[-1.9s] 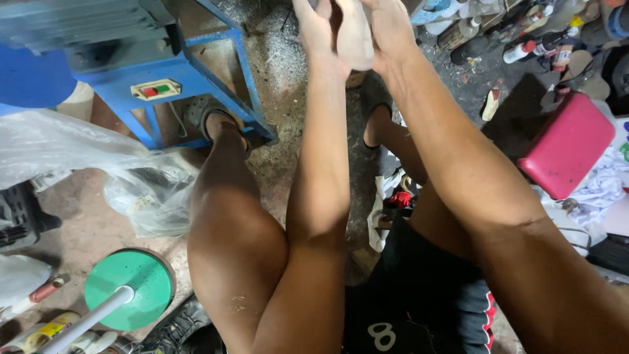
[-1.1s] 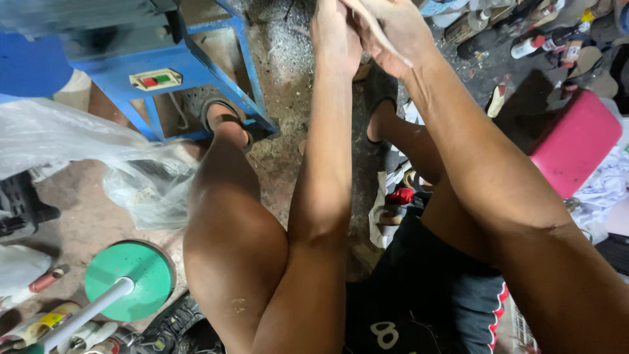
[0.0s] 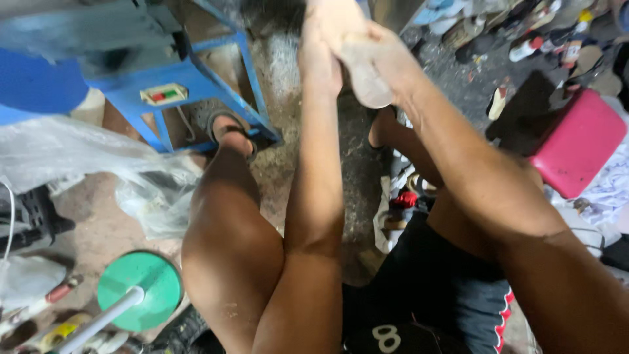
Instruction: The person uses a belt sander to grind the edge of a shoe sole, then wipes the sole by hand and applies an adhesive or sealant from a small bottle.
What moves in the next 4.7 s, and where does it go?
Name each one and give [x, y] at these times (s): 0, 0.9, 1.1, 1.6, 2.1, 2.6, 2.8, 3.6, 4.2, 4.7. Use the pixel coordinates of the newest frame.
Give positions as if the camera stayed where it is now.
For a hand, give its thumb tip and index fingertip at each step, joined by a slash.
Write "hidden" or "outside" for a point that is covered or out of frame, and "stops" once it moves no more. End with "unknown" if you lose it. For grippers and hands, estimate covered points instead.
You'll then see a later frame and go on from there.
pinkish-brown rubber shoe sole: [352, 44] [333, 4] [334, 10] [328, 21] [334, 25] [341, 26] [339, 26] [329, 13] [337, 19] [332, 24]
left hand: [310, 7]/outside outside outside [299, 0]/outside outside outside outside outside outside outside
right hand: [347, 41]/[338, 28] outside [336, 1]/[332, 1] [332, 25]/[326, 16] outside [334, 4]/outside [329, 3]/outside outside outside outside

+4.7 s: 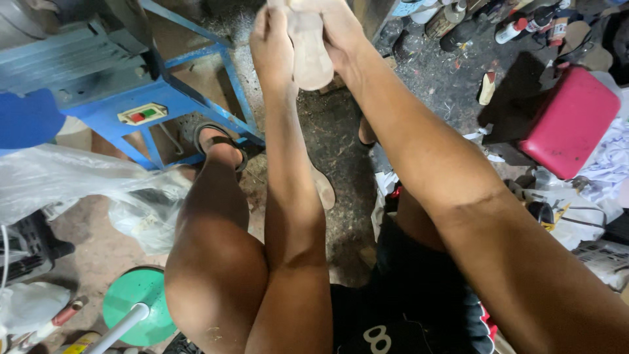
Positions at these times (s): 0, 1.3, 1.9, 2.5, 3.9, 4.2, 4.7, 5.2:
pinkish-brown rubber shoe sole: [307, 34] [323, 56] [320, 47] [324, 60] [296, 2] [304, 11] [289, 20] [303, 34]
left hand: [275, 5]/[286, 4] [297, 43]/[295, 18] [298, 25]/outside [300, 38]/[303, 21] outside [276, 2]/outside [299, 25]/[301, 19] [252, 69]/[273, 39]
right hand: outside [318, 26]/[299, 19] [315, 0]/outside [318, 18]/[307, 5] outside [302, 27]/[300, 18] [330, 13]/[324, 17] [337, 16]/[329, 16]

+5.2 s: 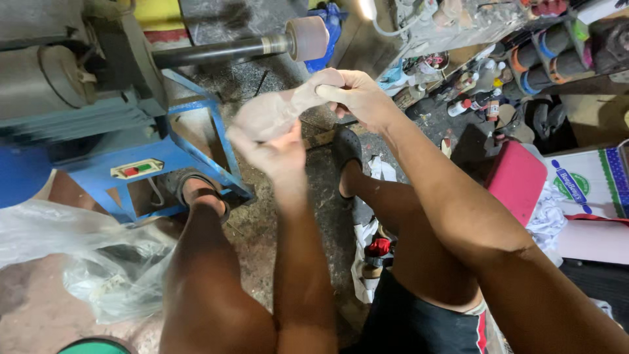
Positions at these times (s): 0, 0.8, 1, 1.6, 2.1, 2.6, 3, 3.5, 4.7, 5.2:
pinkish-brown rubber shoe sole: [287, 104] [335, 113] [331, 108] [335, 97] [327, 83] [333, 85] [337, 94] [338, 107] [302, 61] [301, 61]
left hand: [237, 134]/[258, 107] [298, 76]/[298, 72] [287, 73]/[289, 75] [291, 68]/[308, 83] [282, 51]/[296, 74] [288, 50]/[303, 73] [294, 61]/[312, 76] [299, 69]/[321, 75] [286, 56]/[301, 49] [286, 55]/[301, 50]
right hand: [319, 91]/[312, 91] [311, 69]/[302, 91] [311, 73]/[295, 90] [310, 67]/[302, 94] [310, 45]/[296, 74] [315, 47]/[301, 72] [322, 62]/[309, 84] [328, 76]/[313, 94] [305, 71]/[305, 64] [306, 70]/[311, 66]

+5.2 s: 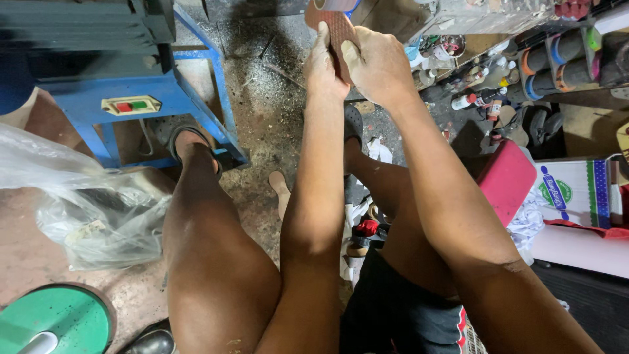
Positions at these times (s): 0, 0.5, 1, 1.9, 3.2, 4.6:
pinkish-brown rubber shoe sole: [336, 34] [338, 40] [339, 40] [340, 38] [317, 32] [351, 51]
left hand: [319, 25]/[334, 24] [321, 28]/[337, 27] [316, 25]/[328, 20] [316, 21]/[332, 21] [300, 27]/[313, 22] [321, 32]/[335, 34]
right hand: [346, 45]/[351, 43] [346, 50]/[351, 45] [348, 55]/[353, 47] [348, 50]/[355, 46] [327, 38]/[340, 43] [360, 57]/[367, 53]

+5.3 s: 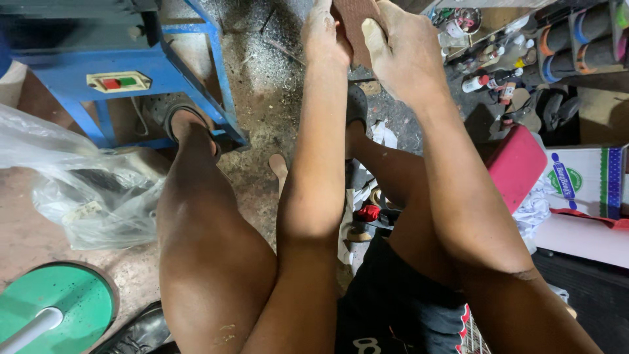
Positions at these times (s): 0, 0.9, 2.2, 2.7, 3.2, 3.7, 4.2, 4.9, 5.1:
pinkish-brown rubber shoe sole: [356, 22] [370, 51] [361, 48] [361, 58] [344, 43] [343, 43] [347, 45] [349, 46] [354, 54]
left hand: outside [338, 12]/[358, 14] outside/[348, 13] [347, 12]/[357, 11] [326, 10]/outside outside/[347, 1] [334, 9]/[349, 11] [339, 4]/outside [335, 8]/outside
right hand: [369, 24]/[371, 6] [383, 24]/[367, 44] [373, 7]/[344, 40] [372, 33]/[366, 42] [337, 10]/[338, 5] outside [341, 6]/[345, 10] outside [353, 3]/[359, 5]

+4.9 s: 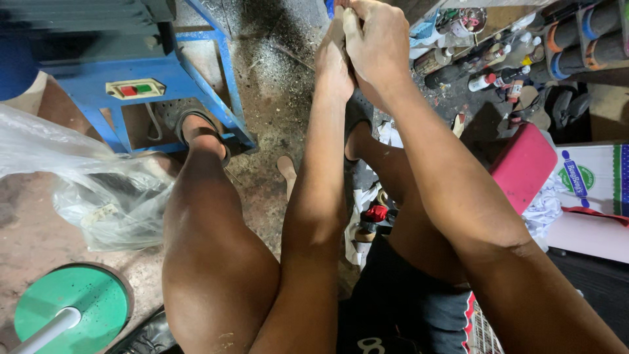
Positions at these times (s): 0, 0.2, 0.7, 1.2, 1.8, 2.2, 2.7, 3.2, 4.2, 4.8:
pinkish-brown rubber shoe sole: [349, 54] [354, 62] [350, 56] [347, 37] [351, 44] [353, 27] [348, 24] [344, 22] [351, 16] [327, 24]
left hand: [337, 13]/[351, 7] [333, 18]/[338, 7] [335, 24]/[335, 21] [338, 7]/[347, 3] [340, 11]/[343, 9] [363, 46]/[338, 6] [359, 31]/[342, 1] [353, 32]/outside [345, 39]/outside [327, 27]/[338, 31]
right hand: [348, 11]/[347, 3] [350, 14]/[357, 15] [347, 14]/[342, 21] outside/[349, 4] [355, 1]/[353, 5] [359, 10]/[357, 14] outside/[354, 10] outside/[354, 2] [357, 3]/[351, 1] [348, 3]/[342, 4]

